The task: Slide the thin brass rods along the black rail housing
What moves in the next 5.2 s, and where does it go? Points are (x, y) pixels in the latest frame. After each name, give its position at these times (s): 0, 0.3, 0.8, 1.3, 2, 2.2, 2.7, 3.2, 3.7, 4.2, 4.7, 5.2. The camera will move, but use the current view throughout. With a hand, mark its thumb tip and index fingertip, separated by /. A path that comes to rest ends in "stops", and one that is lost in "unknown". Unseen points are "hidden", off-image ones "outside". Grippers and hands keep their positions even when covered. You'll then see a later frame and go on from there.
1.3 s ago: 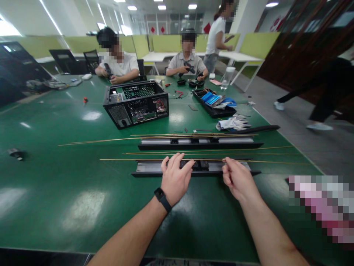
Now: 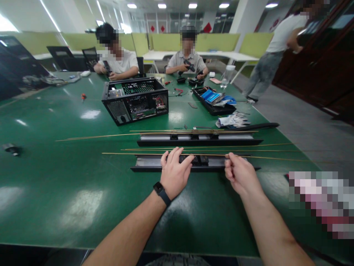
thin brass rod: (208, 155) (207, 155) (211, 155) (212, 155) (216, 155) (217, 155) (219, 155) (220, 155) (221, 155) (224, 155) stops

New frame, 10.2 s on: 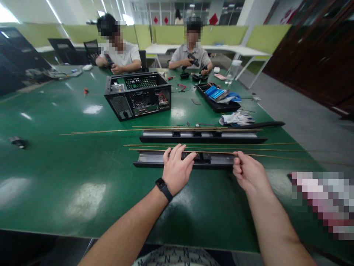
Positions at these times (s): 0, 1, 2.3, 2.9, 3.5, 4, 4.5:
thin brass rod: (236, 154) (237, 153) (239, 154) (243, 155) stops

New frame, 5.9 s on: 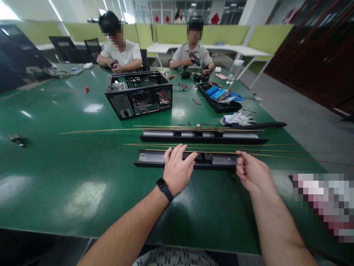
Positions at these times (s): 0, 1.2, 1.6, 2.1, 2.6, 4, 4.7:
right hand: (241, 152)/(239, 152) (224, 152)/(219, 156) (222, 153)/(219, 156) (214, 156)/(212, 157) (216, 155)/(214, 157) (236, 151)/(236, 154) (240, 151)/(241, 154)

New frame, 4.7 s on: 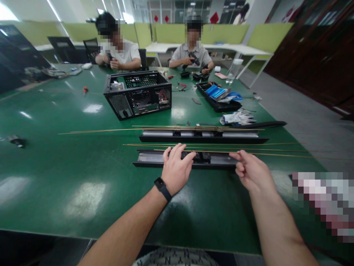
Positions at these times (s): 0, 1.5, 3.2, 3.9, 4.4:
right hand: (239, 150)/(241, 153) (245, 150)/(249, 154) unknown

